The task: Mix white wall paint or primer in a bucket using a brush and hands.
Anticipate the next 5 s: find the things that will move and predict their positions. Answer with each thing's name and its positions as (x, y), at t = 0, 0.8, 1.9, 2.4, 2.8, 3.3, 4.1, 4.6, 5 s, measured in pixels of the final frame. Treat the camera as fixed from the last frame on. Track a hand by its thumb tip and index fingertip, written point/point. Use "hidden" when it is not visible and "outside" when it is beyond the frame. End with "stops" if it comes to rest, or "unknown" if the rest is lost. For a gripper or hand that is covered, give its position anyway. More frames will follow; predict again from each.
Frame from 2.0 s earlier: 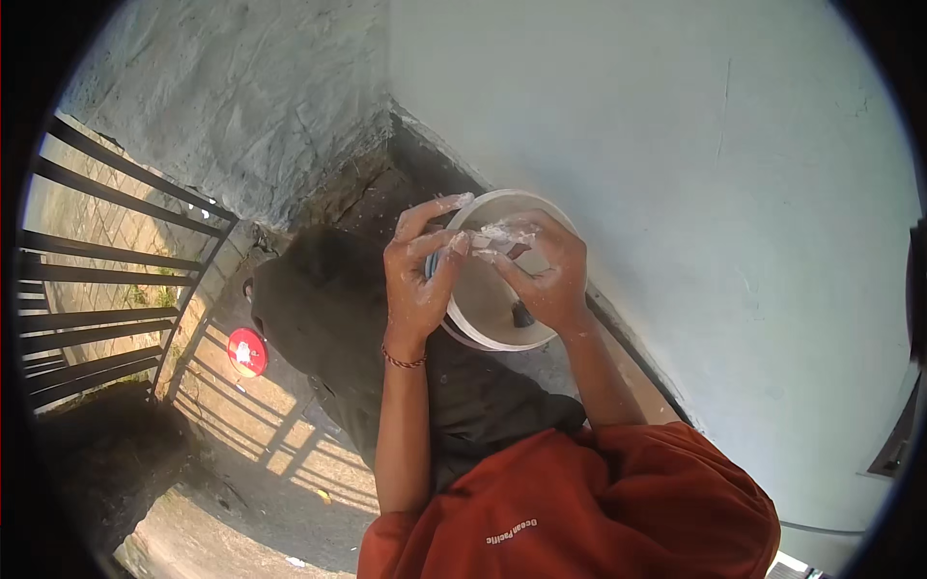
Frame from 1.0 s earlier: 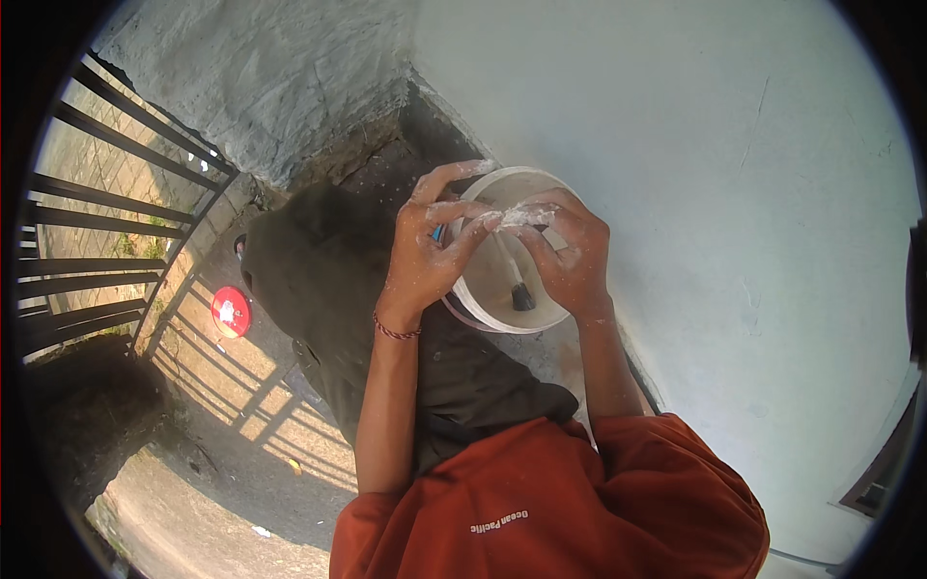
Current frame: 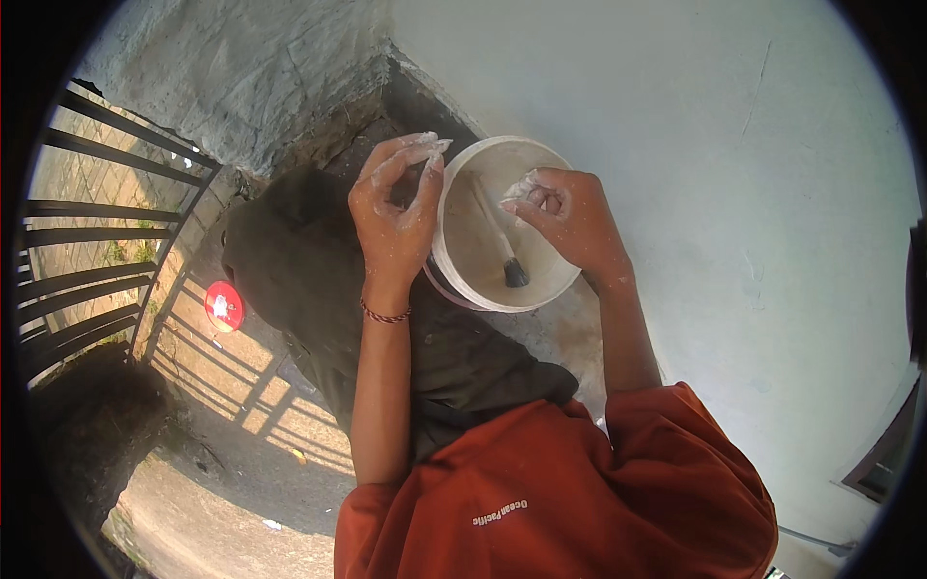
left hand: (435, 164)/(435, 147) (436, 164)/(442, 156) (414, 156)/(419, 151) (425, 163)/(429, 160) (421, 161)/(424, 159) (427, 158)/(432, 157) (430, 162)/(429, 150) (450, 168)/(444, 158) (451, 168)/(447, 159)
right hand: (528, 204)/(522, 187) (476, 226)/(473, 208) (459, 210)/(454, 204) (476, 231)/(470, 225) (464, 224)/(448, 210) (465, 227)/(453, 216) (454, 221)/(455, 205) (479, 180)/(486, 165) (481, 173)/(478, 166)

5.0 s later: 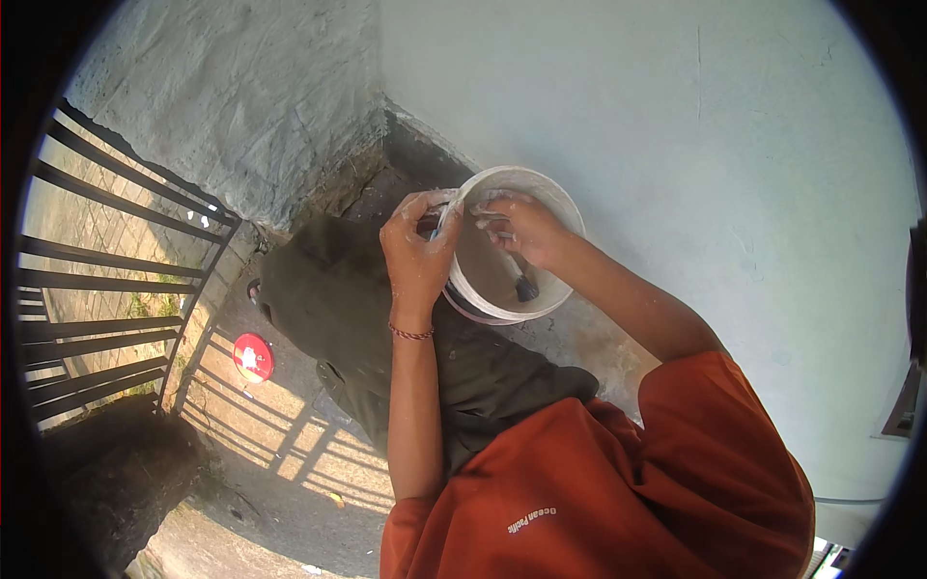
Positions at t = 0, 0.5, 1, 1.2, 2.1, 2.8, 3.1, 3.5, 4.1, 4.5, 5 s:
paintbrush with dark bristles: (516, 269) (516, 269) (525, 280) (521, 278) (528, 272) (549, 271) stops
left hand: (455, 205)/(450, 198) (456, 209)/(451, 198) (461, 210)/(453, 188) (462, 214)/(458, 190) (457, 202)/(459, 186) (461, 190)/(461, 173) (458, 190)/(462, 170) (467, 190)/(470, 170) (473, 193)/(492, 184) (481, 187)/(485, 188) (483, 231)/(497, 216)
right hand: (482, 207)/(479, 202) (492, 201)/(485, 202) (502, 263)/(503, 241) (497, 256)/(498, 232) (471, 219)/(479, 228) (487, 211)/(498, 215) (489, 211)/(497, 216) (494, 208)/(505, 213) (491, 218)/(496, 221) (489, 215)/(497, 220) (495, 227)/(506, 219)

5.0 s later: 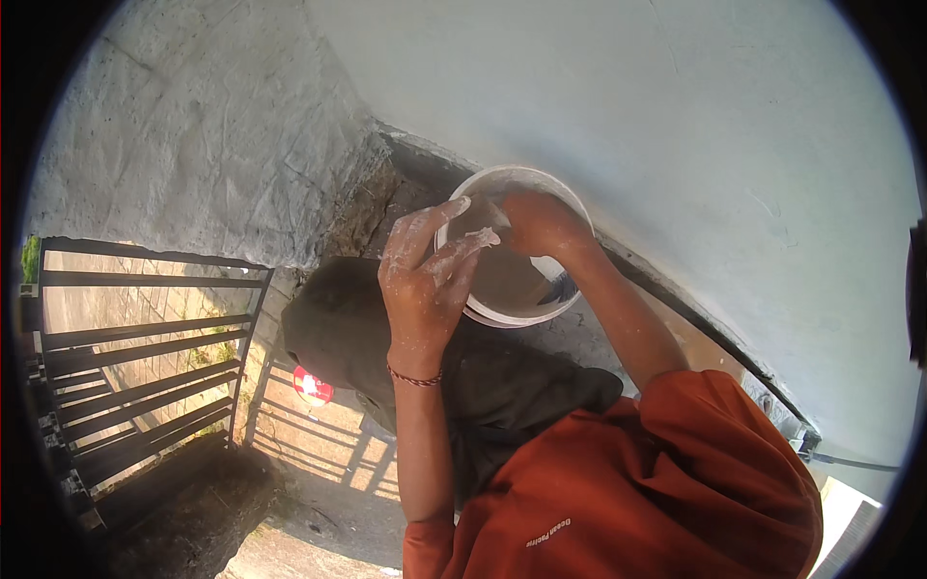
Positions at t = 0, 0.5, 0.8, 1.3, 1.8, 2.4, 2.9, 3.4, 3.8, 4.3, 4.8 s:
small lump of white paste: (490, 236) (497, 255) (485, 250) (490, 273) (501, 246) (505, 243) (507, 245) (506, 250) (498, 249) stops
left hand: (469, 253)/(477, 237) (493, 270)/(484, 279) (489, 259)/(471, 257) (494, 278)/(462, 268) (495, 257)/(464, 230) (498, 261)/(466, 225) (496, 257)/(466, 228) (501, 264)/(486, 243) (486, 264)/(476, 244) (482, 262)/(457, 232) (494, 270)/(464, 237)
right hand: (501, 233)/(512, 222) (508, 268)/(492, 239) (508, 253)/(499, 237) (519, 243)/(507, 227) (521, 258)/(517, 227) (525, 245)/(521, 231) (525, 241)/(521, 224) (538, 236)/(527, 219) (515, 257)/(511, 234) (512, 255)/(506, 234) (516, 251)/(512, 238)

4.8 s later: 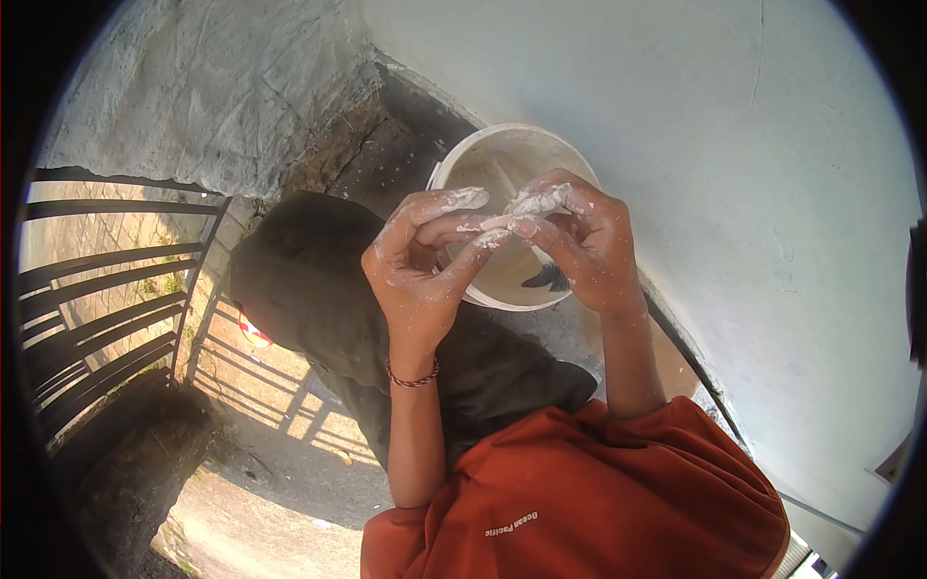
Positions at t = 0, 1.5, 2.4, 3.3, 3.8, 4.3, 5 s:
small lump of white paste: (498, 223) (512, 195) (515, 194) stops
left hand: (490, 242)/(463, 197) (490, 216)/(480, 190) (495, 216)/(482, 188) stops
right hand: (522, 225)/(519, 210) (532, 198)/(524, 188) (537, 194)/(527, 183) (532, 203)/(528, 188) (544, 199)/(536, 186) (542, 200)/(536, 189) (550, 201)/(544, 184)

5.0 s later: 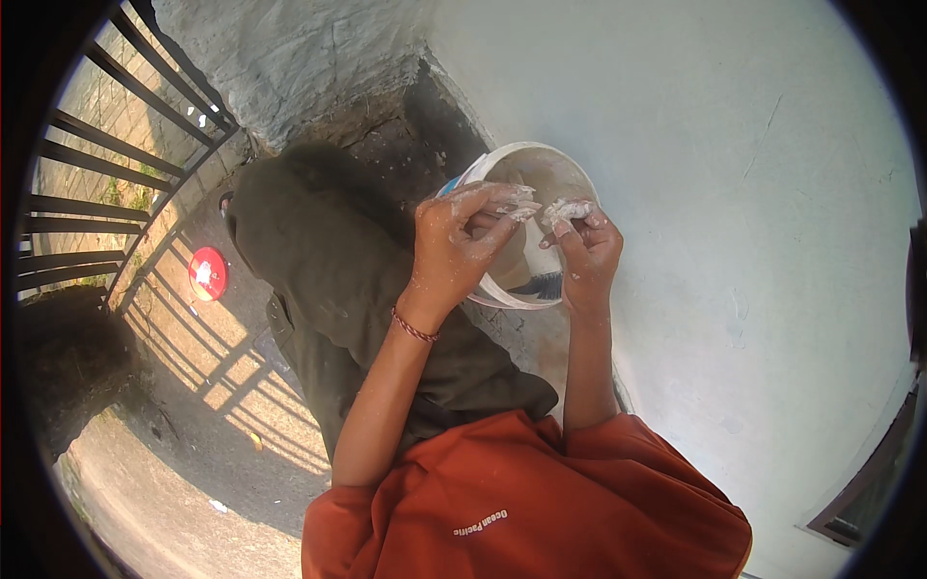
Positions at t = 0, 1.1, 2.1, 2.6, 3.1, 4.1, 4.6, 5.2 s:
right hand: (559, 221)/(556, 206) (557, 214)/(557, 203) (554, 217)/(555, 207) (555, 217)/(561, 199) (557, 213)/(553, 200) (547, 224)/(538, 212) (557, 213)/(543, 200) (557, 210)/(547, 198)

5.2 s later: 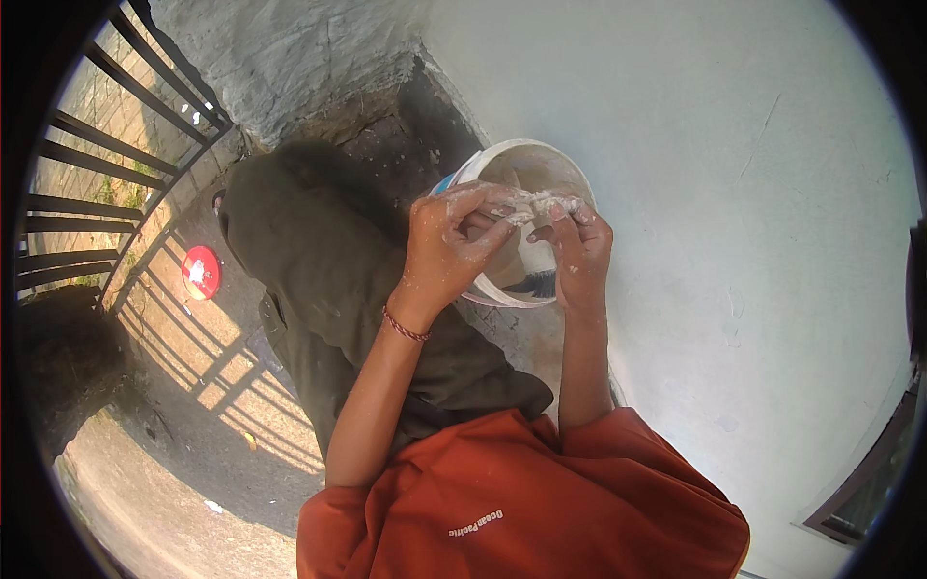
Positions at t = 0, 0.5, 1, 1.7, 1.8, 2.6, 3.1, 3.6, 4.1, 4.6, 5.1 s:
right hand: (553, 208)/(542, 196) (554, 211)/(545, 197) (559, 215)/(554, 201) (551, 215)/(546, 202) (547, 216)/(545, 199) (531, 224)/(534, 205) (531, 224)/(533, 211) (533, 218)/(533, 206) (536, 214)/(534, 204) (531, 218)/(533, 207) (533, 222)/(535, 212)

